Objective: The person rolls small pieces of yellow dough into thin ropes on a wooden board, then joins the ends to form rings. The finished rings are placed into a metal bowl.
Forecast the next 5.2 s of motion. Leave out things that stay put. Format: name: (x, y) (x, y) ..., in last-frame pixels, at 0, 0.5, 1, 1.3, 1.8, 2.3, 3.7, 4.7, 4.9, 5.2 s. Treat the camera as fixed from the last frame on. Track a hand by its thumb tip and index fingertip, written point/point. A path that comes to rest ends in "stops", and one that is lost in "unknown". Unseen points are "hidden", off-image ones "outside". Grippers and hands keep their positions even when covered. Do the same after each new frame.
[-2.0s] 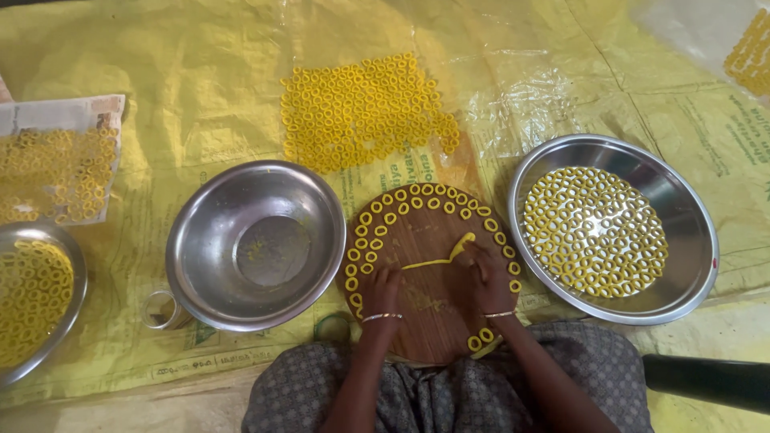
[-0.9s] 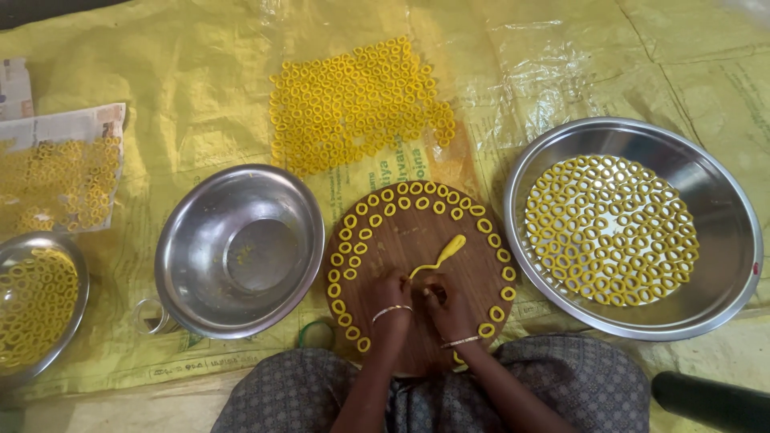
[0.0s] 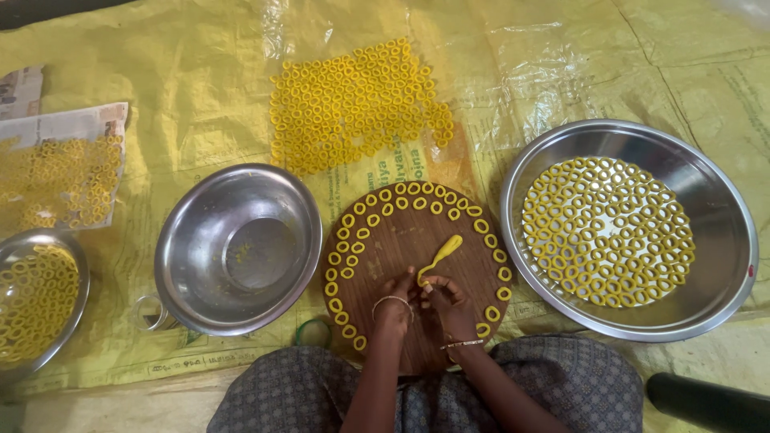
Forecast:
yellow dough ring: hidden (426, 277) (424, 281) (419, 281) (415, 282) hidden (415, 272) (417, 262) stops
left hand: (412, 270)/(414, 277) (415, 269)/(415, 268) (419, 270)/(419, 271) (417, 274)/(419, 272) (410, 280)/(407, 271) (402, 283)/(399, 274) (410, 263)/(411, 263) (410, 263)/(409, 254) stops
right hand: (427, 287)/(424, 282) (438, 277)/(431, 273) (431, 280)/(429, 272) (440, 274)/(430, 259) (422, 287)/(416, 271) (419, 288)/(412, 276) (422, 267)/(418, 261) (433, 258)/(422, 259) stops

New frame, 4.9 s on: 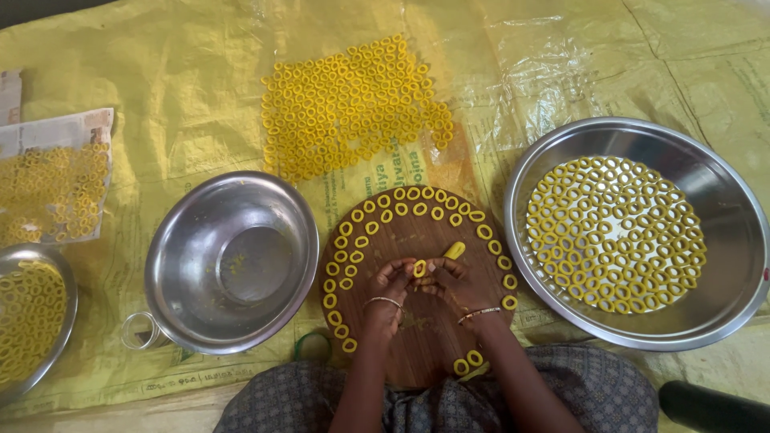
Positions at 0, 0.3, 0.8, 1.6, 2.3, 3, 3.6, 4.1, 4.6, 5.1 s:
yellow dough ring: (420, 268) (423, 266) (423, 267) (424, 264) (424, 261) (429, 259) (440, 258) (423, 257) (406, 256) (466, 225)
left hand: (410, 265)/(414, 263) (414, 267)/(415, 263) (417, 265)/(414, 256) (414, 264)/(415, 253) (420, 265)/(417, 258) (423, 263)/(424, 259) (427, 262)/(428, 260) (405, 245)/(406, 233) (385, 263)/(394, 239) (457, 227)/(455, 225)
right hand: (434, 267)/(425, 266) (433, 265)/(429, 264) (436, 265)/(429, 264) (442, 261)/(434, 263) (441, 262)/(433, 253) (445, 260)/(441, 248) (451, 255)/(447, 247) (524, 215)/(517, 207) (498, 215)/(492, 208) (504, 210)/(496, 207)

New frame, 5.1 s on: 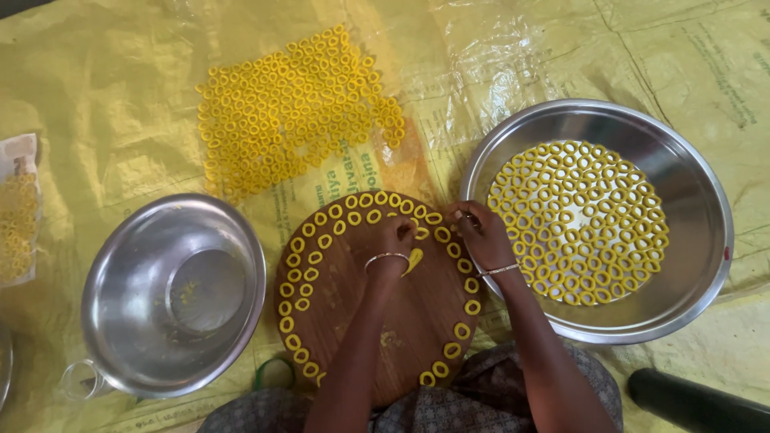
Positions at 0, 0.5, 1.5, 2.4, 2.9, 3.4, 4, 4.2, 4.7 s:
tapered yellow dough rope: (414, 259) (414, 259) (391, 305) (387, 315) (371, 316) (370, 320) (374, 309) (389, 322) (391, 321)
yellow dough ring: (420, 232) (427, 235) (425, 250) stops
left hand: (416, 230)/(415, 228) (420, 234)/(414, 233) (364, 337)/(349, 313) (367, 310)/(370, 300) (354, 315)/(359, 298) (340, 315)/(344, 291) (345, 318)/(349, 297) stops
right hand: (458, 213)/(450, 210) (452, 217)/(446, 210) (410, 306)/(399, 288) (401, 325)/(395, 301) (387, 330)/(383, 294) (388, 335)/(388, 296) (390, 313)/(390, 278) (394, 350)/(393, 312) (396, 347)/(394, 309)

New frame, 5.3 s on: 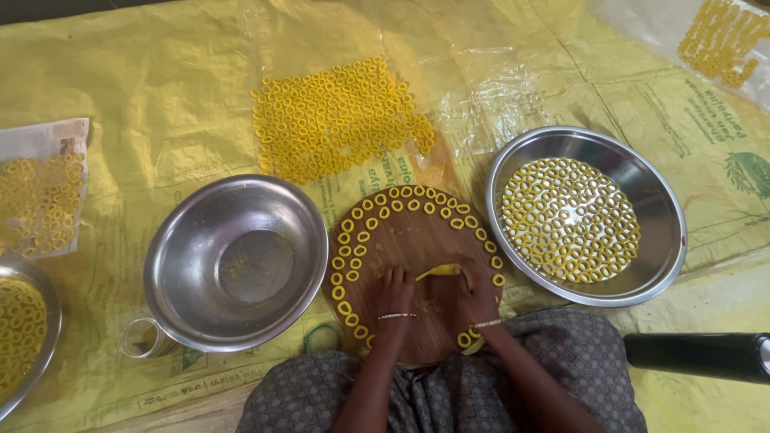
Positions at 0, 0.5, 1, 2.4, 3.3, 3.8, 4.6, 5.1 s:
yellow dough ring: hidden hidden hidden hidden (433, 278) (433, 277) (422, 276) (416, 275)
left hand: (407, 290)/(409, 278) (423, 274)/(422, 274) (424, 272)/(424, 273) (430, 271)/(429, 267) (429, 269)/(429, 270) (431, 268)/(431, 269) (431, 278)/(425, 265) (411, 268)/(412, 265)
right hand: (460, 274)/(454, 258) (431, 299)/(435, 289) (437, 288)/(432, 283) (447, 280)/(442, 272) (441, 278)/(440, 272) (444, 277)/(440, 266) (438, 276)/(430, 261) (438, 277)/(435, 268)

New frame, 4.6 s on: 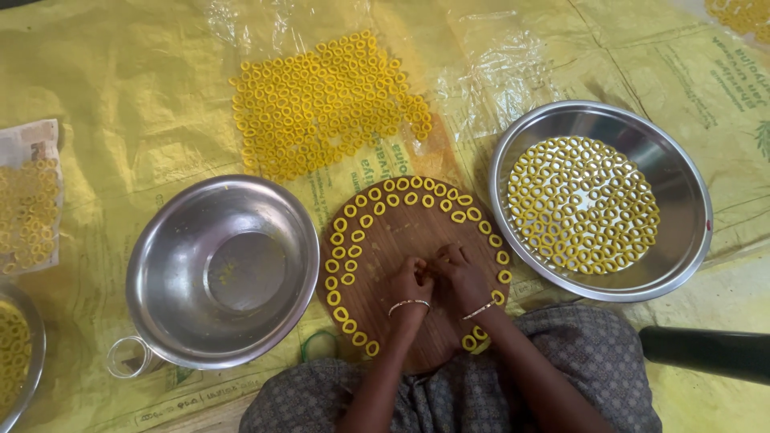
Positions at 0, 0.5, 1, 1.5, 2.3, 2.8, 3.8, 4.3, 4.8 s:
yellow dough ring: (420, 275) (414, 274) (417, 276) (419, 282) (421, 284) stops
left hand: (430, 277)/(422, 263) (408, 267)/(409, 264) (412, 270)/(415, 268) (416, 275)/(419, 274) (412, 277)/(412, 271) (418, 279)/(419, 276) stops

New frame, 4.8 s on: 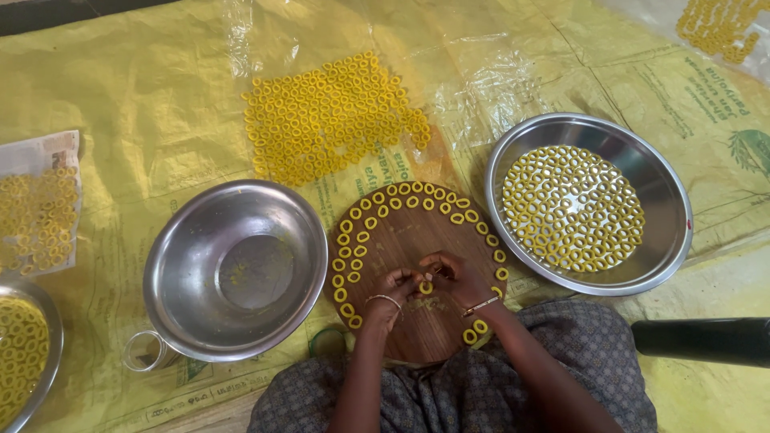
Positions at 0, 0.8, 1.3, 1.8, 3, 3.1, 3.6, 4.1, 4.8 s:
tapered yellow dough rope: (457, 262) (457, 262) (457, 262) (443, 269) (425, 287) (423, 289) (412, 280) (415, 273) (425, 289)
yellow dough ring: (425, 286) (430, 271) (465, 230) stops
left hand: (420, 275)/(422, 277) (414, 273)/(416, 268) (413, 269)/(413, 269) (408, 270)/(410, 269) (380, 264)/(380, 262) (382, 264)/(384, 262) (380, 265)/(381, 262) (382, 269)/(383, 268) (383, 272)/(384, 270)
right hand: (426, 276)/(424, 264) (438, 270)/(435, 263) (472, 230)/(467, 223) (453, 268)/(448, 258) (418, 343)/(414, 299) (418, 342)/(414, 301) (396, 318)/(392, 278) (390, 305)/(385, 271) (410, 338)/(406, 299)

